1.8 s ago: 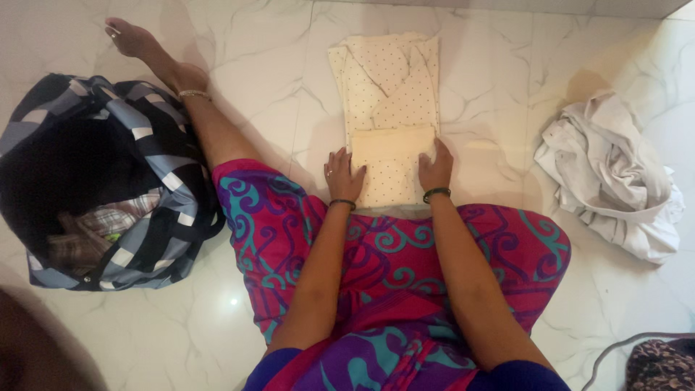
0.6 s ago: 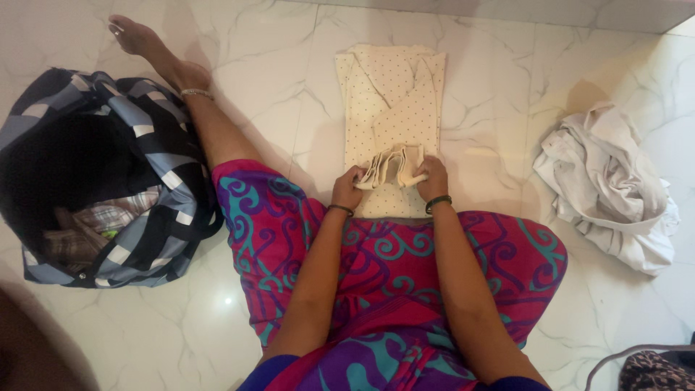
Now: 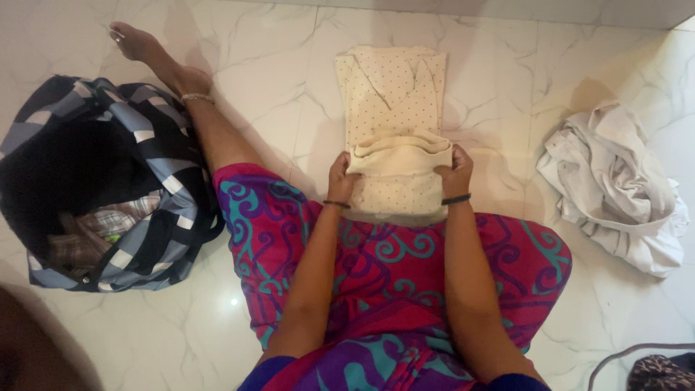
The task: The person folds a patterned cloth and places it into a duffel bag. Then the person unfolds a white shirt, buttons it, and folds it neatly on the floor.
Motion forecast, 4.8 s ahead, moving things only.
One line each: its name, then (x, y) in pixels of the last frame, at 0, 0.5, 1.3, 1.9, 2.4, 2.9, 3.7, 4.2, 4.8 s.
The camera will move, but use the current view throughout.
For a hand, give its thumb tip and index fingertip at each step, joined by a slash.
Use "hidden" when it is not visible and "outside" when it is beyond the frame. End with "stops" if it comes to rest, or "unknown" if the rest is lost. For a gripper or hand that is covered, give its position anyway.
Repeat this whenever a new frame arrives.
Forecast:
left hand: (359, 178)/(354, 167) (356, 164)/(342, 147) (386, 185)/(386, 156) (393, 203)/(374, 162) (390, 196)/(376, 164) (398, 205)/(392, 179) (400, 207)/(389, 177) (377, 199)/(378, 176) (343, 176)/(346, 141)
right hand: (437, 168)/(438, 152) (426, 165)/(442, 147) (385, 177)/(391, 153) (405, 179)/(421, 155) (405, 182)/(422, 160) (371, 181)/(372, 157) (389, 170)/(400, 146) (430, 153)/(430, 127) (426, 167)/(426, 138)

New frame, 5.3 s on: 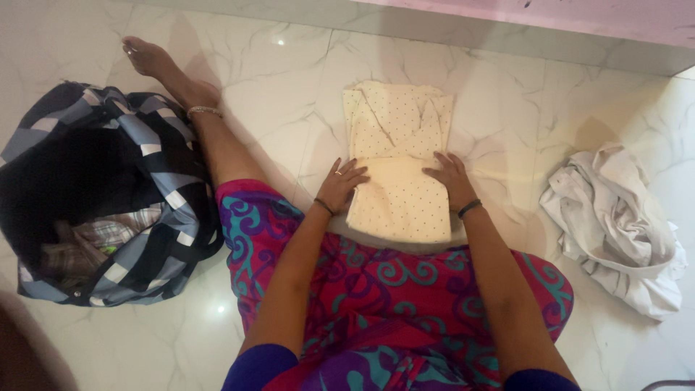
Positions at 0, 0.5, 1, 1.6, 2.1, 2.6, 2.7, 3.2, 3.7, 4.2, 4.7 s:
cream polka-dot shirt: (399, 163) (398, 162) (393, 169) (386, 177) (390, 177) (391, 175) (391, 178) (392, 177) (393, 175) (392, 178) (387, 179)
left hand: (350, 191)/(366, 178) (365, 165)/(356, 170) (361, 176)/(354, 171) (359, 177)/(340, 173) (348, 175)/(341, 163) (392, 192)/(389, 160) (391, 197)/(389, 164) (396, 193)/(392, 163) (392, 184)/(394, 159) (395, 173)/(390, 144) (370, 167)/(343, 160)
right hand: (430, 189)/(426, 170) (436, 169)/(438, 172) (432, 173)/(436, 178) (421, 179)/(432, 179) (428, 177)/(436, 168) (392, 183)/(397, 158) (380, 189)/(384, 166) (401, 153)/(413, 134) (398, 180)/(402, 158) (398, 180)/(401, 157) (412, 177)/(445, 161)

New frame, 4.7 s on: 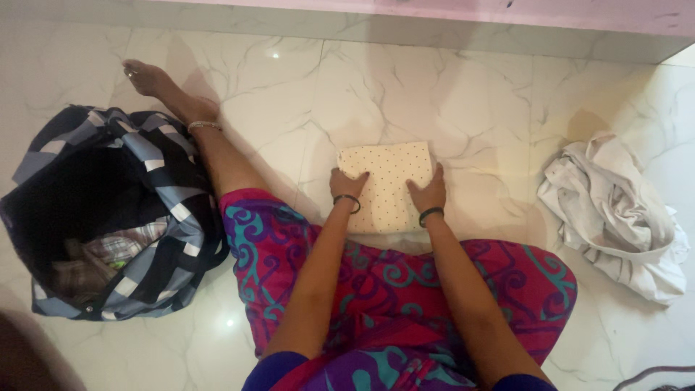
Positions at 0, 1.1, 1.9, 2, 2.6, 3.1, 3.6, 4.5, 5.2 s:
left hand: (368, 176)/(340, 171) (346, 188)/(337, 188) (347, 196)/(346, 190) (344, 195)/(346, 190) (343, 202)/(331, 194) (384, 194)/(380, 166) (386, 203)/(380, 174) (388, 201)/(384, 176) (392, 206)/(383, 178)
right hand: (409, 184)/(440, 166) (433, 187)/(438, 182) (429, 185)/(426, 177) (430, 186)/(425, 176) (431, 198)/(439, 187) (395, 202)/(400, 177) (375, 188)/(375, 167) (402, 161)/(418, 143) (423, 195)/(436, 178)

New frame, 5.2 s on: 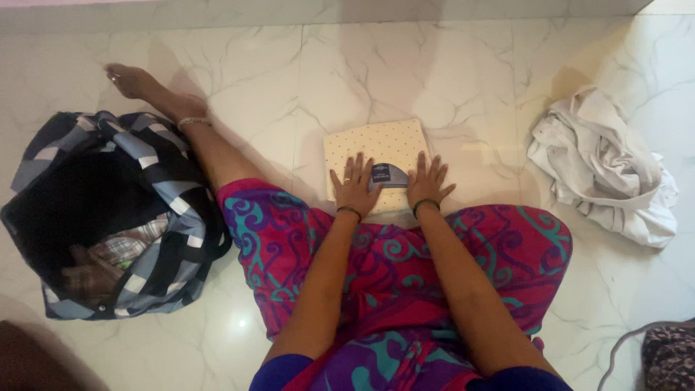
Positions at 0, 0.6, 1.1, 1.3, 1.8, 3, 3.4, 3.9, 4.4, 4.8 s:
cream polka-dot shirt: (378, 167) (381, 169) (379, 168) (378, 171) (380, 171) (376, 174) (373, 175) (378, 176) (390, 177) (390, 176)
left hand: (380, 185)/(370, 158) (360, 182)/(344, 161) (347, 163)/(320, 147) (375, 155)/(361, 128) (369, 166)/(363, 143) (360, 184)/(344, 162) (344, 181)/(326, 182) (349, 185)/(349, 179) (333, 168)/(329, 168) (366, 191)/(352, 176)
right hand: (411, 173)/(423, 154) (383, 193)/(385, 171) (375, 195)/(374, 169) (374, 196)/(375, 171) (376, 195)/(374, 170) (410, 186)/(412, 173) (406, 181)/(418, 178) (412, 181)/(410, 173) (453, 161)/(446, 168) (415, 175)/(428, 166)

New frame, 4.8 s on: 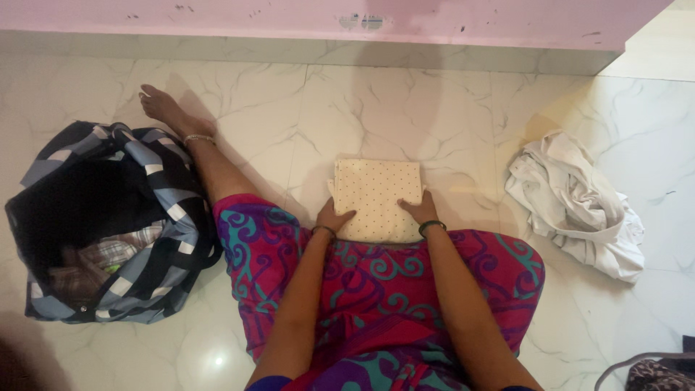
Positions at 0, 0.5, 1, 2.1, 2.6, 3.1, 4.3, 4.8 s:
left hand: (354, 213)/(342, 199) (345, 207)/(319, 189) (366, 218)/(361, 194) (372, 211)/(364, 183) (352, 202)/(328, 181) (344, 197)/(326, 188) (372, 194)/(369, 173) (367, 192)/(349, 169)
right hand: (399, 199)/(412, 192) (404, 200)/(424, 182) (370, 208)/(374, 187) (371, 204)/(377, 182) (398, 191)/(416, 174) (403, 190)/(419, 180) (373, 195)/(375, 175) (374, 191)/(387, 170)

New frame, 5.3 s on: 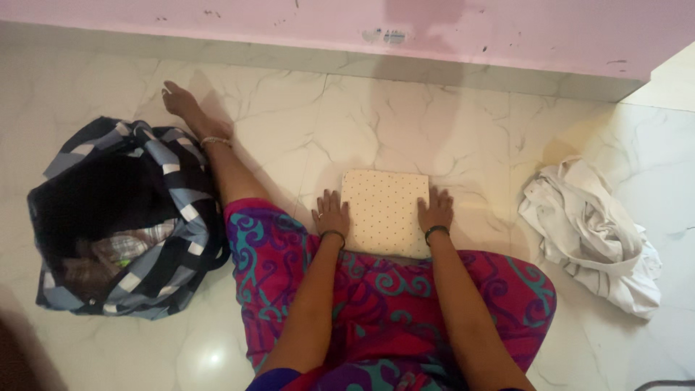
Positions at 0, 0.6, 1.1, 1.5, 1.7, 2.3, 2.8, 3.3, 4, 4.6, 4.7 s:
cream polka-dot shirt: (386, 213) (385, 213) (386, 207) (386, 211) (387, 210) (376, 203) (375, 201) (371, 212) (344, 213) (94, 146) (108, 157)
left hand: (346, 204)/(333, 191) (378, 225)/(373, 203) (366, 215)/(354, 194) (358, 219)/(336, 225) (361, 222)/(350, 227) (331, 212)/(349, 200) (359, 212)/(359, 204) (356, 220)/(354, 211) (330, 214)/(331, 207) (81, 182)/(92, 165) (98, 191)/(107, 180)
right hand: (417, 197)/(435, 183) (383, 219)/(386, 199) (409, 209)/(423, 192) (414, 225)/(435, 227) (412, 223)/(419, 227) (397, 228)/(396, 220) (397, 224)/(397, 214) (405, 217)/(403, 212) (419, 208)/(406, 212) (400, 224)/(400, 219) (399, 223)/(399, 219)

